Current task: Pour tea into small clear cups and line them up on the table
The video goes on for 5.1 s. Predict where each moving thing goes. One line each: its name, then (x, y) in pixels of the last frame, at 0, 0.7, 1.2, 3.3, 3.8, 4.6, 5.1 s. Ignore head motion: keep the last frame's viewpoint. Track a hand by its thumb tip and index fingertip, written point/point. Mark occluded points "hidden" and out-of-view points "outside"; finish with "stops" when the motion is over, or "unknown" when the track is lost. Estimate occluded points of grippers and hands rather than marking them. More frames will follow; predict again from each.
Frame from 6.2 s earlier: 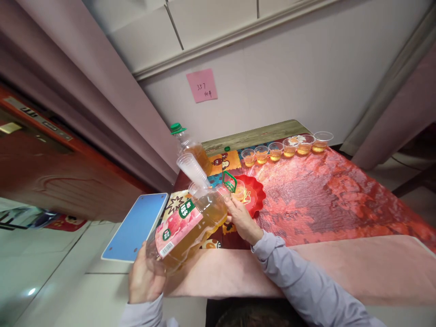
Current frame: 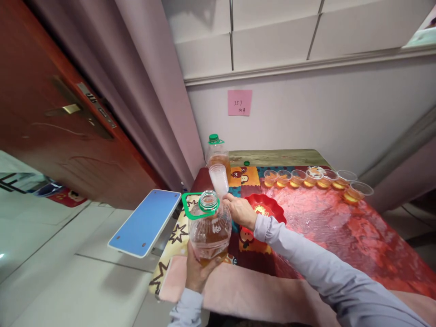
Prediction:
large open tea bottle with pink label: (209, 232) (210, 230) (208, 229) (231, 230) (228, 230) (212, 242) (217, 236)
small clear plastic cup: (225, 202) (235, 185) (260, 211) hidden hidden (265, 210) (265, 210)
right hand: (223, 207)/(221, 208) (240, 192)/(240, 193) (263, 214)/(264, 217) (252, 217)/(253, 205) (252, 215)/(248, 198) (248, 219)/(240, 215) (252, 215)/(246, 214)

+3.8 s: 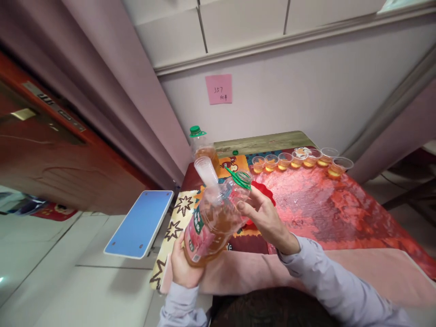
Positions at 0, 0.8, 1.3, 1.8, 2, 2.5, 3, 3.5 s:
large open tea bottle with pink label: (213, 223) (203, 235) (208, 228) stops
right hand: (234, 205)/(231, 189) (234, 209)/(228, 206) (239, 204)/(235, 203) stops

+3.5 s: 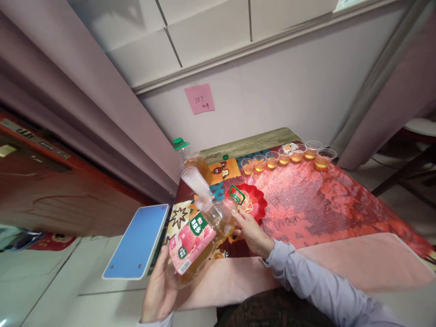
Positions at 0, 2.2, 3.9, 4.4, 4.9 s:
left hand: (170, 248)/(176, 235) (170, 249)/(175, 235) (174, 246)/(179, 237) (177, 237)/(185, 224) (201, 257)/(177, 233)
right hand: (229, 209)/(226, 208) (228, 209)/(225, 209) (228, 208)/(225, 209) (215, 214)/(216, 202) (200, 225)/(205, 207)

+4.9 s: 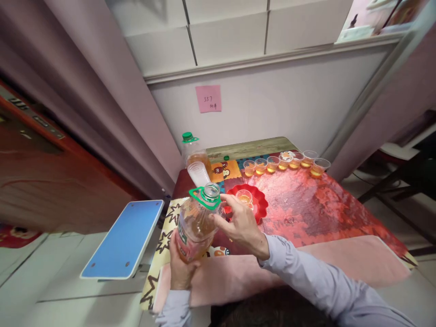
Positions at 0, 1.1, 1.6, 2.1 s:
large open tea bottle with pink label: (198, 227) (183, 222) stops
small clear plastic cup: (244, 200) (243, 198) (274, 173) (307, 165)
left hand: (202, 251)/(175, 227) (198, 244)/(179, 230) (198, 242)/(180, 230) (197, 243)/(182, 233)
right hand: (210, 215)/(214, 199) (238, 205)/(243, 191) (268, 176)/(276, 169) (301, 164)/(309, 160)

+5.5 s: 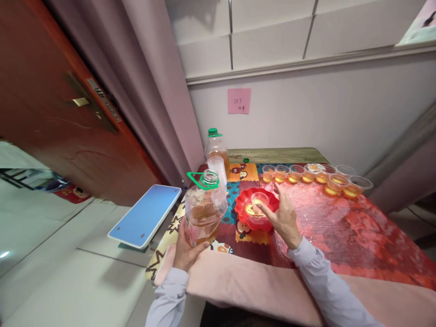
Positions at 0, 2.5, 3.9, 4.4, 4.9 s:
large open tea bottle with pink label: (204, 212) (212, 216) stops
left hand: (208, 239)/(187, 215) (183, 221)/(184, 210) unknown
right hand: (258, 203)/(273, 183) (249, 200)/(240, 196) (251, 201)/(240, 199) stops

